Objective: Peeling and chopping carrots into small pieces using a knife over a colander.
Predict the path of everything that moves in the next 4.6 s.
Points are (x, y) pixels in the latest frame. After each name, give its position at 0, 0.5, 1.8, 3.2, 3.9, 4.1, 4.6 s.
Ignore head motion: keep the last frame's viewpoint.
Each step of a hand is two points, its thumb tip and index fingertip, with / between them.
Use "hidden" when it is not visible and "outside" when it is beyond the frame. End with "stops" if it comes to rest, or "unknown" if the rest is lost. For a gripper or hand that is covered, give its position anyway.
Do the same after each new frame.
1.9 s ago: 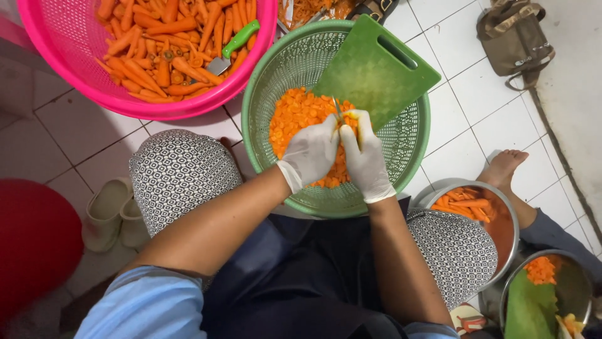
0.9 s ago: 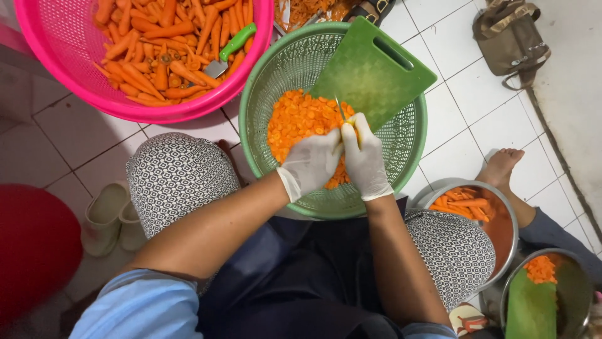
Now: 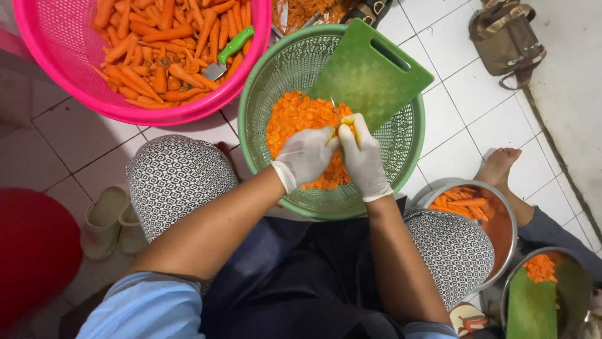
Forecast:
small knife with yellow handle: (339, 119) (346, 119) (341, 120) (339, 125) (352, 147) (332, 143) (329, 138)
left hand: (340, 140)/(330, 143) (345, 143)/(336, 147) (340, 141)/(333, 145) (334, 142)/(327, 146) (150, 65)/(140, 72) (138, 79)/(118, 72) (167, 46)/(160, 35)
right hand: (342, 127)/(339, 129) (346, 142)/(344, 129) (343, 138)/(339, 133) (346, 130)/(343, 130) (364, 144)/(364, 152) (344, 146)/(345, 151) (338, 141)/(342, 145)

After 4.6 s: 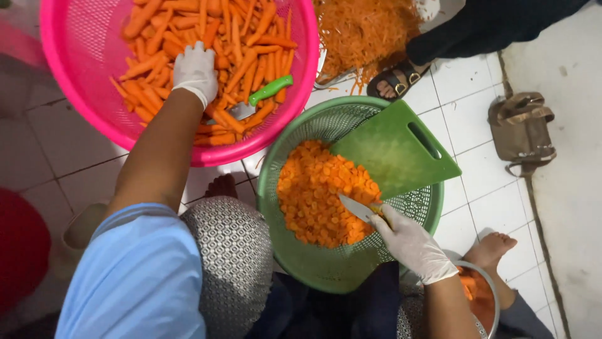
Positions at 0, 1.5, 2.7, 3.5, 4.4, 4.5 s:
small knife with yellow handle: (365, 212) (378, 207) (399, 203) (361, 222) (393, 156) (407, 182)
peeled carrot: hidden (258, 85) (377, 206) (352, 251) (359, 243) (363, 227)
left hand: (210, 72)/(206, 60) (256, 95)/(260, 88) (394, 215)/(383, 207) (352, 248)/(356, 256) (364, 250)/(356, 243) (368, 235)/(356, 219)
right hand: (376, 219)/(375, 221) (383, 227)/(381, 214) (411, 227)/(405, 197) (366, 234)/(359, 238) (404, 166)/(380, 156) (411, 194)/(391, 203)

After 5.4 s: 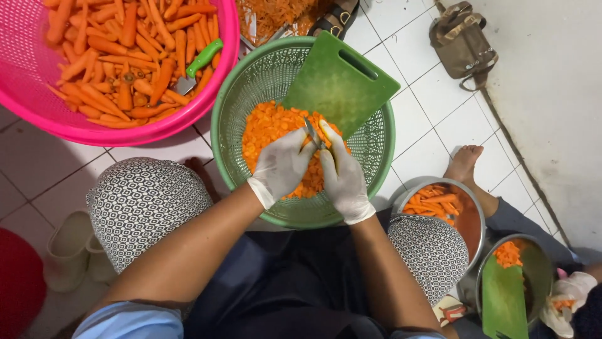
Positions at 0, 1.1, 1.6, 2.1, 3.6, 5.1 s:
small knife with yellow handle: (315, 137) (314, 138) (310, 138) (322, 132) (320, 131) (293, 157)
peeled carrot: (309, 137) (313, 167) (301, 139) (314, 145) (314, 140) hidden
left hand: (319, 142)/(309, 152) (321, 175)/(310, 173) (308, 149)/(304, 141) (320, 156)/(309, 156) (321, 151)/(310, 147) (154, 85)/(141, 78)
right hand: (325, 156)/(323, 125) (319, 150)/(316, 161) (318, 150)/(309, 128) (328, 142)/(314, 148) (325, 144)/(313, 139) (296, 156)/(299, 160)

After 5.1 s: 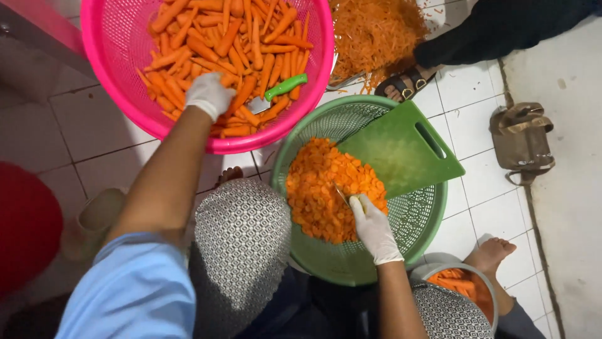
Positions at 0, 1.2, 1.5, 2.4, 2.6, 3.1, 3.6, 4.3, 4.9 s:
small knife with yellow handle: (346, 200) (336, 211) (339, 209) (331, 213) (331, 213) (332, 212) (334, 213) (402, 183) (392, 194)
thick peeled carrot: hidden (258, 99) (264, 99) (234, 90) (234, 93) (233, 93) (234, 91) (372, 167) (375, 187)
long tapered carrot: hidden (283, 100) (289, 95) (252, 91) (252, 93) (250, 93) (244, 99) (236, 107) (236, 107)
left hand: (233, 93)/(222, 83) (271, 95)/(281, 97) (276, 95)/(290, 94) (258, 92)/(248, 93) (260, 92)/(249, 95) (258, 95)/(247, 97) (267, 96)/(248, 86) (381, 180)/(375, 153) (384, 191)/(374, 184)
right hand: (351, 201)/(349, 204) (342, 218)/(338, 213) (348, 213)/(343, 211) (339, 217)/(340, 217) (339, 217)/(339, 216) (339, 218)/(339, 216) (334, 214)/(337, 214) (403, 203)/(390, 180) (394, 208)/(406, 174)

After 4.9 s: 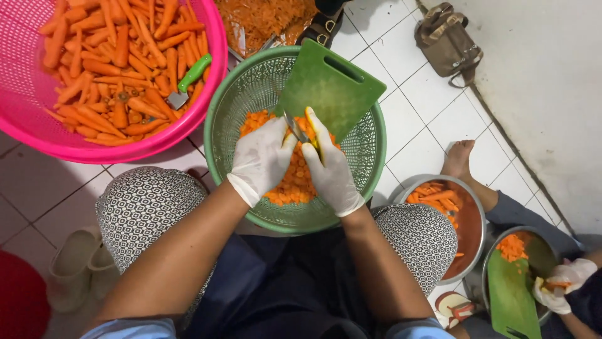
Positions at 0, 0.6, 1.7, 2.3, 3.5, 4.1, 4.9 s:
small knife with yellow handle: (299, 132) (301, 137) (295, 135) (298, 135) (313, 132) (298, 134) (307, 132)
thick peeled carrot: (291, 134) (297, 153) (297, 142) (296, 138) (300, 136) (297, 143) (306, 147)
left hand: (298, 134)/(290, 132) (301, 157)/(292, 154) (299, 144)/(291, 146) (301, 143)/(292, 146) (305, 142)/(301, 128) (305, 145)/(298, 146) (307, 158)/(302, 155)
right hand: (305, 145)/(306, 109) (306, 149)/(302, 140) (303, 147)/(295, 131) (306, 148)/(296, 135) (319, 146)/(309, 129) (304, 146)/(303, 130) (309, 146)/(306, 146)

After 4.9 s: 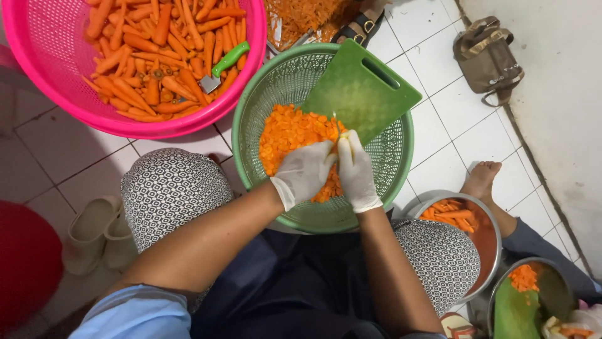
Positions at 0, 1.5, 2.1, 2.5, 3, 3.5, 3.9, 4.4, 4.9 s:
small knife with yellow handle: (338, 131) (327, 135) (337, 131) (331, 133) (323, 130) (334, 128) (325, 130) (322, 133) (331, 132)
thick peeled carrot: (334, 146) (326, 141) (332, 149) (330, 145) (320, 138) (329, 145) (322, 140) (319, 140) (329, 149)
left hand: (334, 157)/(329, 153) (327, 151)/(324, 148) (335, 156)/(332, 156) (331, 150)/(325, 151) (322, 141)/(321, 138) (334, 153)/(329, 156) (325, 142)/(328, 137) (322, 152)/(323, 144) (331, 157)/(327, 155)
right hand: (339, 145)/(335, 144) (332, 145)/(330, 136) (338, 142)/(338, 143) (334, 141)/(331, 141) (328, 144)/(329, 125) (339, 138)/(336, 142) (329, 142)/(332, 123) (328, 144)/(331, 129) (333, 139)/(333, 150)

